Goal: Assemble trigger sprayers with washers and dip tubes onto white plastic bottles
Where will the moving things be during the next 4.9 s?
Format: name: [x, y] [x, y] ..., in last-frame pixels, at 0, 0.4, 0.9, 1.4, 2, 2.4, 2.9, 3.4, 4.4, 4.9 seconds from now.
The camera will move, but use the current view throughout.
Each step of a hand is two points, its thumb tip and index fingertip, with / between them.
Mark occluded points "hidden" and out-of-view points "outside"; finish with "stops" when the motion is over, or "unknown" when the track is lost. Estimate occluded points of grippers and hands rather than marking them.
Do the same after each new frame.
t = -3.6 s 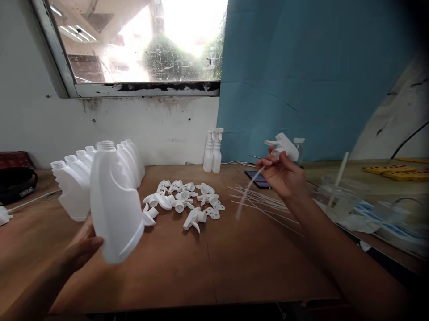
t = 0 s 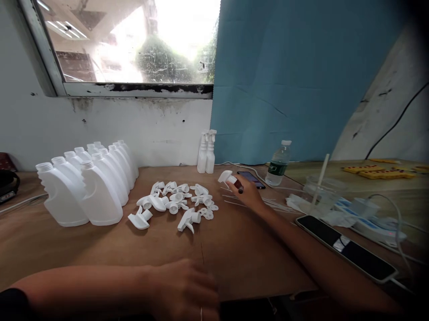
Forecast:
white trigger sprayer: [227, 177] [213, 191] [199, 212] [189, 209] [190, 211] [189, 214] [186, 213] [191, 221] [186, 211] [188, 214]
thin metal pick with dark handle: [238, 186] [228, 203] [220, 226] [229, 224] [231, 226] [230, 223] [219, 234] [235, 215] [219, 232] [235, 210]
small white washer: hidden hidden hidden hidden hidden hidden hidden hidden [190, 208] [199, 212]
left hand: outside [207, 236]/[203, 239] [201, 218]/[198, 208] [185, 198]/[190, 211] [190, 203]/[188, 211] [189, 205]/[187, 213] [186, 199]/[186, 214] [197, 210]/[191, 217] [185, 198]/[184, 217] [194, 210]/[190, 214]
right hand: [228, 182]/[230, 181] [214, 196]/[215, 193] [203, 220]/[200, 210] [210, 213]/[207, 212] [214, 215]/[209, 219] [210, 213]/[205, 222] [206, 218]/[198, 223] [213, 216]/[217, 226] [202, 219]/[192, 217] [216, 197]/[208, 201]

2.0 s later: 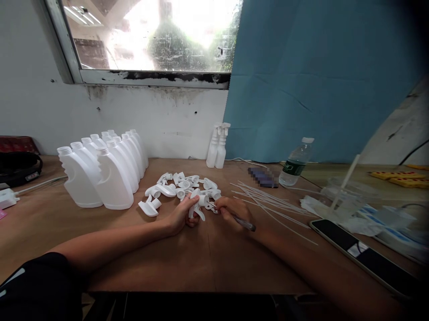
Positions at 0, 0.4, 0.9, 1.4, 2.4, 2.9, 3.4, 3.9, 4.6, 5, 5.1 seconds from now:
white plastic bottle: [211, 153] [211, 153] [211, 153] [211, 153] [211, 153] [211, 153] [211, 153] [211, 153] [207, 150] [199, 147] [207, 153]
white trigger sprayer: [199, 203] [197, 205] [195, 204] [200, 213] [195, 203] [197, 205] [191, 226] stops
white trigger sprayer: [217, 128] [217, 128] [217, 128] [217, 128] [217, 128] [217, 128] [217, 128] [217, 128] [212, 126] [203, 112] [218, 114]
thin metal pick with dark handle: [241, 221] [240, 219] [227, 228] [246, 211] [228, 226] [246, 206] [243, 198] [246, 196] [247, 196] [244, 192] [252, 185]
small white washer: hidden hidden hidden hidden [201, 199] [211, 204] [222, 210] stops
left hand: [200, 195]/[197, 203] [199, 197]/[195, 205] [196, 191]/[195, 206] [206, 202]/[199, 209] [194, 190]/[192, 208] [204, 203]/[199, 206] [199, 214]/[176, 216] [213, 163]/[212, 154] [205, 164]/[204, 158] [191, 158]/[192, 152] [193, 165]/[194, 157]
right hand: [224, 209]/[218, 212] [220, 207]/[214, 215] [215, 211]/[207, 215] [223, 210]/[227, 220] [211, 211]/[201, 209] [227, 192]/[218, 195] [221, 195]/[219, 214] [226, 187]/[222, 204] [226, 187]/[223, 205] [228, 183]/[224, 184] [236, 175]/[230, 174]

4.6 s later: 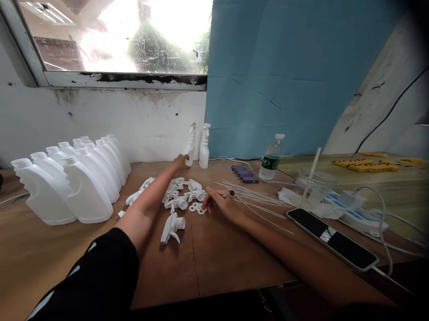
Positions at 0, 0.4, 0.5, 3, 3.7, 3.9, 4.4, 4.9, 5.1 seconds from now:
white plastic bottle: [190, 152] [180, 149] [186, 155] [31, 210] stops
white trigger sprayer: [193, 128] [180, 114] [192, 115] [233, 159] [161, 202] [159, 206] [158, 210] stops
thin metal pick with dark handle: [227, 194] [225, 191] [231, 184] [242, 171] [221, 210] [219, 218] [213, 217] [205, 225] [201, 228]
left hand: [190, 165]/[188, 159] [174, 160]/[174, 154] [174, 167]/[175, 159] unknown
right hand: [207, 188]/[205, 206] [208, 183]/[206, 184] [215, 175]/[211, 174] [231, 165]/[232, 166] [200, 205]/[187, 205] [191, 214]/[189, 210] [194, 214]/[189, 209] [188, 220]/[181, 219] [187, 224]/[179, 221]

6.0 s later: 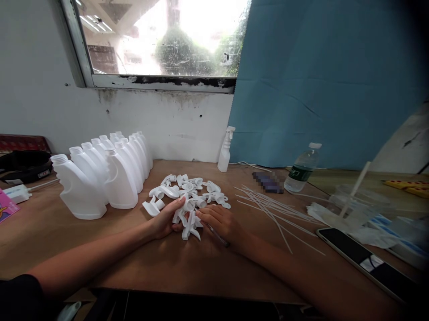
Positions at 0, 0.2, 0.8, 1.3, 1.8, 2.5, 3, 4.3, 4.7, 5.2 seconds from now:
white plastic bottle: [224, 158] [224, 158] [224, 158] [224, 158] [224, 158] [224, 158] [224, 158] [237, 206] [202, 212] [172, 254]
white trigger sprayer: [184, 207] [185, 209] [185, 213] [185, 211] [181, 204] [181, 212] [181, 212] [175, 214] stops
white trigger sprayer: [231, 131] [231, 131] [231, 131] [231, 131] [231, 131] [231, 131] [231, 131] [274, 159] [236, 167] [237, 174]
thin metal pick with dark handle: [218, 236] [219, 235] [231, 223] [220, 241] [248, 207] [247, 196] [243, 198] hidden [250, 182] [253, 202]
left hand: [187, 196]/[189, 214] [189, 198]/[188, 214] [192, 205]/[190, 214] [188, 199]/[189, 218] [190, 205]/[188, 199] [184, 204]/[182, 203] [187, 204]/[186, 204] [226, 202]/[237, 189] [202, 253]/[196, 210] unknown
right hand: [204, 222]/[194, 216] [205, 222]/[196, 219] [208, 217]/[206, 222] [202, 227]/[194, 222] [229, 199]/[222, 199] [231, 191]/[229, 201] [227, 193]/[221, 195] [270, 160]/[256, 167] [228, 171]/[227, 180] [239, 192]/[219, 184]

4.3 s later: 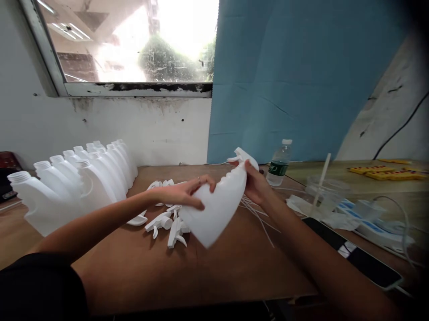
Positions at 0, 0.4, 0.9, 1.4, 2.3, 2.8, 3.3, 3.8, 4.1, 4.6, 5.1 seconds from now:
white plastic bottle: [216, 207] [180, 218] [143, 269] [113, 235] [87, 206] stops
white trigger sprayer: [177, 231] [177, 231] [177, 231] [177, 231] [177, 231] [177, 231] [177, 231] [189, 216] [184, 207] [177, 201] [177, 201]
white trigger sprayer: [159, 223] [159, 223] [159, 223] [159, 223] [159, 223] [159, 223] [166, 217] hidden hidden hidden hidden
white trigger sprayer: [244, 158] [211, 169] [207, 176] [260, 145] [231, 166] [232, 166] [222, 172] [217, 176] [214, 179] [217, 180] [210, 179]
white trigger sprayer: [137, 219] [137, 219] [137, 219] [137, 219] [137, 219] [137, 219] [135, 212] [147, 197] [152, 190] hidden hidden
thin metal pick with dark handle: hidden [225, 182] [224, 202] [250, 162] [247, 170] [242, 173] [233, 179] [229, 183] [228, 184] [227, 185] [220, 186]
left hand: [203, 204]/[214, 190] [180, 261]/[173, 217] unknown
right hand: [242, 159]/[233, 167] [204, 174]/[205, 182] [209, 194]/[194, 187] [261, 147]/[256, 149] [233, 166]/[237, 173] [232, 170]/[231, 168] [223, 176]/[221, 174] [219, 181]/[216, 179] [217, 181]/[215, 183] [217, 182]/[217, 182] [211, 181]/[210, 181]

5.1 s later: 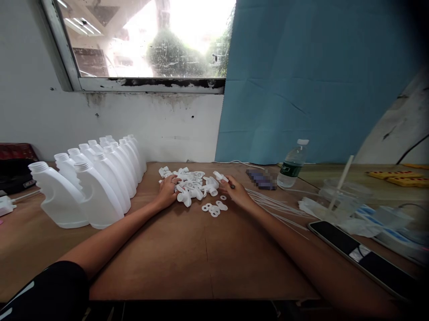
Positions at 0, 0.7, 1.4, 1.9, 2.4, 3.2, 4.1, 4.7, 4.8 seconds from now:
white trigger sprayer: [221, 177] [213, 186] [192, 207] [194, 210] [197, 213] [196, 209] [191, 208] [191, 203] [191, 203]
thin metal pick with dark handle: [231, 185] [228, 200] [234, 220] [232, 226] [233, 225] [230, 217] [227, 212] [232, 216] [236, 209]
small white washer: hidden hidden hidden hidden hidden hidden [194, 208] [202, 213] [203, 214]
left hand: [182, 188]/[182, 181] [193, 199]/[193, 195] [195, 200]/[195, 198] [199, 199]/[195, 201] [201, 202]/[197, 202] [199, 199]/[194, 199] [195, 198]/[196, 204] [191, 196]/[195, 197] [192, 199]/[193, 196]
right hand: [222, 180]/[220, 179] [216, 192]/[215, 186] [215, 209]/[212, 212] [216, 216]/[209, 218] [217, 218]/[219, 226] [216, 210]/[211, 218] [210, 205]/[203, 209] [216, 204]/[206, 204] [221, 198]/[213, 200]

